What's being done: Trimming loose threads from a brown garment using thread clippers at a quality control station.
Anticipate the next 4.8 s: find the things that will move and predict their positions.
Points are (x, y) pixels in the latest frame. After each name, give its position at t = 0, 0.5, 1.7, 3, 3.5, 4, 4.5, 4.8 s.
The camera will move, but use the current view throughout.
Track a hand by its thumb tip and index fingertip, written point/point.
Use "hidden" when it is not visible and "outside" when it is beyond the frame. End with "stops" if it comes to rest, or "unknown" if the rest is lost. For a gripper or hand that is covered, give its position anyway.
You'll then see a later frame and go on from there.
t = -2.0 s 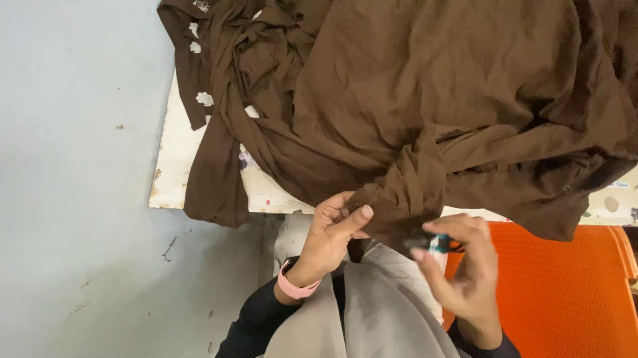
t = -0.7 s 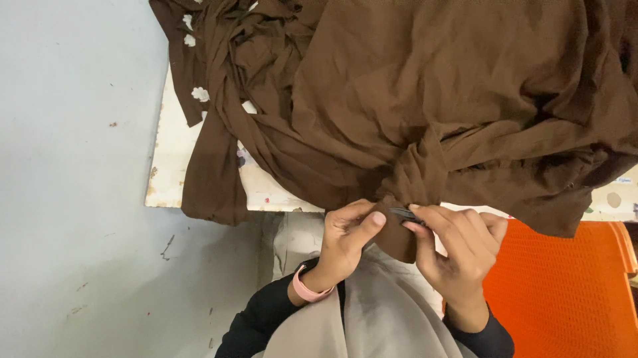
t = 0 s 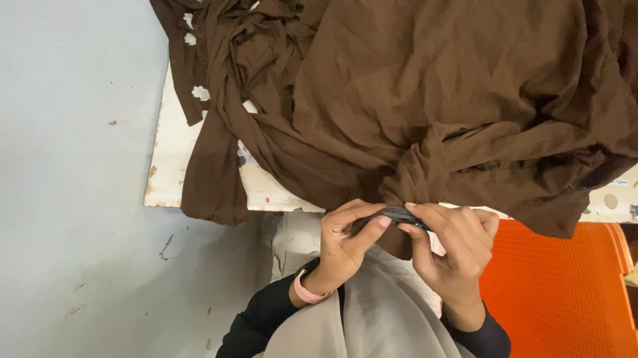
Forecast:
teal-handled thread clippers: (408, 218) (428, 221) (453, 250) (427, 227) (433, 234) (419, 232) (416, 226) (416, 227)
left hand: (386, 218)/(390, 208) (383, 217)/(387, 209) (371, 209)/(376, 212) (389, 234)/(398, 217) (390, 243)/(391, 211) (387, 239)/(379, 191) (386, 236)/(373, 193) (380, 235)/(372, 193)
right hand: (414, 214)/(411, 213) (426, 219)/(423, 219) (415, 246)/(442, 237) (421, 225)/(425, 222) (398, 243)/(418, 210) (419, 227)/(423, 220) (423, 218)/(419, 219) (423, 220)/(420, 223)

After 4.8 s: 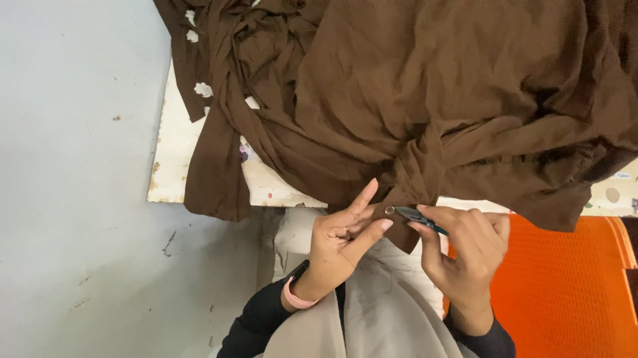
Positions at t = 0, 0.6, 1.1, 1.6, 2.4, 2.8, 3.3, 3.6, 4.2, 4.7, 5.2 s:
teal-handled thread clippers: (419, 218) (411, 218) (416, 219) (416, 221) (417, 225) (418, 223) (382, 257) (432, 239) (503, 250) (466, 223) (457, 216)
brown long-sleeved garment: (438, 103) (439, 102) (443, 104) (442, 104) (446, 104) (448, 106) (447, 115) (445, 110) (467, 106) (469, 101) (460, 97)
left hand: (383, 226)/(374, 185) (386, 225)/(373, 180) (389, 228)/(375, 176) (393, 242)/(381, 172) (397, 236)/(369, 160) (398, 235)/(362, 156) (364, 198)/(368, 181) (295, 169)/(286, 166) (423, 215)/(419, 210) (439, 205)/(430, 208) (433, 210)/(433, 210)
right hand: (425, 211)/(422, 214) (416, 214)/(416, 209) (417, 217)/(429, 208) (425, 246)/(419, 229) (431, 219)/(432, 212) (427, 219)/(431, 209) (394, 229)/(389, 228) (404, 226)/(406, 222) (469, 227)/(473, 224) (454, 225)/(465, 219) (453, 212)/(459, 209)

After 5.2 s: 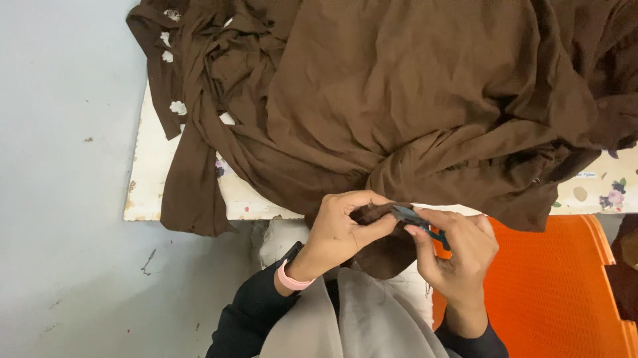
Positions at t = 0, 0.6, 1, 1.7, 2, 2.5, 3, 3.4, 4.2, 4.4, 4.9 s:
teal-handled thread clippers: (420, 223) (437, 232) (444, 225) (430, 221) (433, 225) (441, 234) (484, 238) (397, 272) (399, 251) (450, 253) (448, 228)
left hand: (395, 217)/(395, 217) (401, 226)/(401, 198) (347, 160)/(333, 127) (393, 216)/(399, 209) (398, 223)/(398, 207) (285, 154)/(282, 150) (346, 205)/(353, 187) (373, 216)/(368, 196) (372, 211)/(370, 190) (364, 197)/(370, 189) (377, 204)/(387, 206)
right hand: (416, 218)/(421, 215) (408, 226)/(413, 223) (422, 221)/(424, 225) (417, 216)/(428, 212) (401, 218)/(411, 201) (407, 221)/(417, 221) (451, 213)/(464, 220) (390, 255)/(385, 262) (378, 251)/(403, 214) (432, 242)/(433, 228) (431, 222)/(454, 214)

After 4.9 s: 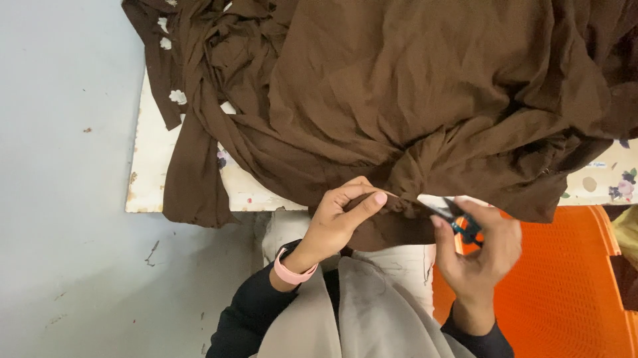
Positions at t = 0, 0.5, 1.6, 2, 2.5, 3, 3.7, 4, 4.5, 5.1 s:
teal-handled thread clippers: (456, 221) (419, 214) (515, 254) (528, 244) (432, 200) (427, 222) (412, 199) (410, 200) (460, 224) (403, 242)
left hand: (383, 197)/(393, 198) (391, 204)/(402, 203) (365, 190)/(388, 193) (350, 179)/(377, 179) (375, 282)/(369, 301) (384, 212)/(366, 177) (385, 203)/(380, 194) (385, 203)/(381, 209) (387, 205)/(381, 189) (383, 204)/(374, 219)
right hand: (437, 215)/(462, 207) (425, 214)/(436, 210) (496, 221)/(492, 233) (489, 219)/(512, 193) (398, 197)/(409, 193) (382, 208)/(400, 213) (404, 198)/(415, 189) (403, 196)/(409, 193) (442, 196)/(428, 211) (414, 198)/(393, 196)

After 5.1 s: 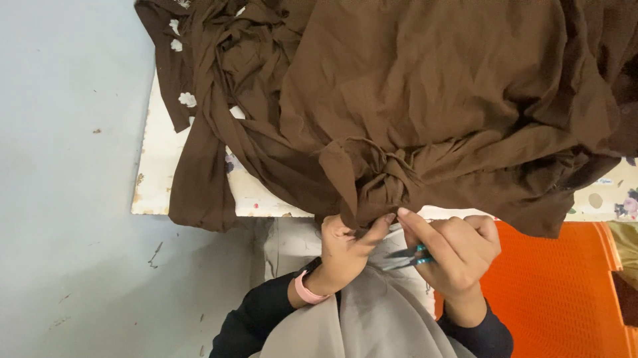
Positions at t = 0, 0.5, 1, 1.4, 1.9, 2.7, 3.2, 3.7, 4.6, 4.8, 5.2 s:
teal-handled thread clippers: (413, 257) (466, 257) (446, 235) (465, 242) (453, 267) (471, 271) (480, 256) (436, 276) (444, 253) (421, 224) (413, 220)
left hand: (392, 216)/(383, 231) (385, 218)/(381, 226) (340, 177)/(358, 180) (388, 211)/(384, 210) (387, 209)/(374, 232) (400, 219)/(383, 191) (391, 220)/(386, 194) (401, 219)/(389, 195) (388, 212)/(379, 186) (389, 215)/(384, 199) (381, 216)/(381, 203)
right hand: (425, 213)/(404, 210) (475, 218)/(469, 223) (410, 215)/(417, 201) (440, 205)/(449, 204) (442, 251)/(430, 246) (460, 238)/(445, 229) (454, 217)/(464, 211) (423, 250)/(420, 249) (417, 237)/(432, 235) (409, 223)/(421, 218) (413, 215)/(416, 220)

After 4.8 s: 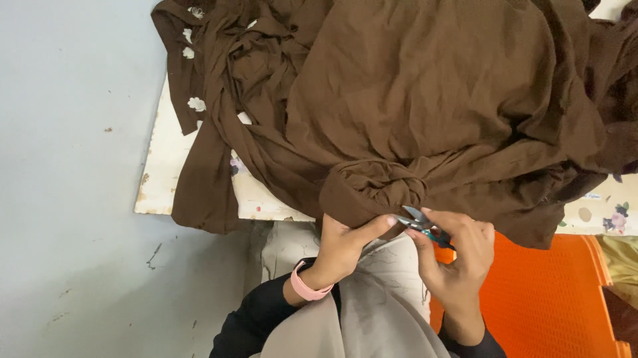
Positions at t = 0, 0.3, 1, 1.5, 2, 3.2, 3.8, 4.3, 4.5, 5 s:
teal-handled thread clippers: (423, 226) (415, 222) (430, 245) (481, 323) (498, 274) (414, 222) (430, 234) (418, 295) (425, 267) (420, 255)
left hand: (393, 216)/(388, 201) (385, 217)/(385, 205) (399, 236)/(384, 229) (385, 205)/(378, 213) (389, 209)/(383, 197) (391, 219)/(390, 218) (390, 219)/(383, 219) (395, 220)/(382, 235) (397, 225)/(392, 233) (389, 217)/(378, 236)
right hand: (411, 225)/(422, 220) (415, 217)/(418, 222) (420, 227)/(410, 236) (447, 300)/(444, 304) (462, 251)/(474, 254) (415, 217)/(412, 221) (429, 225)/(415, 224) (408, 263)/(399, 270) (401, 236)/(400, 224) (401, 261)/(413, 242)

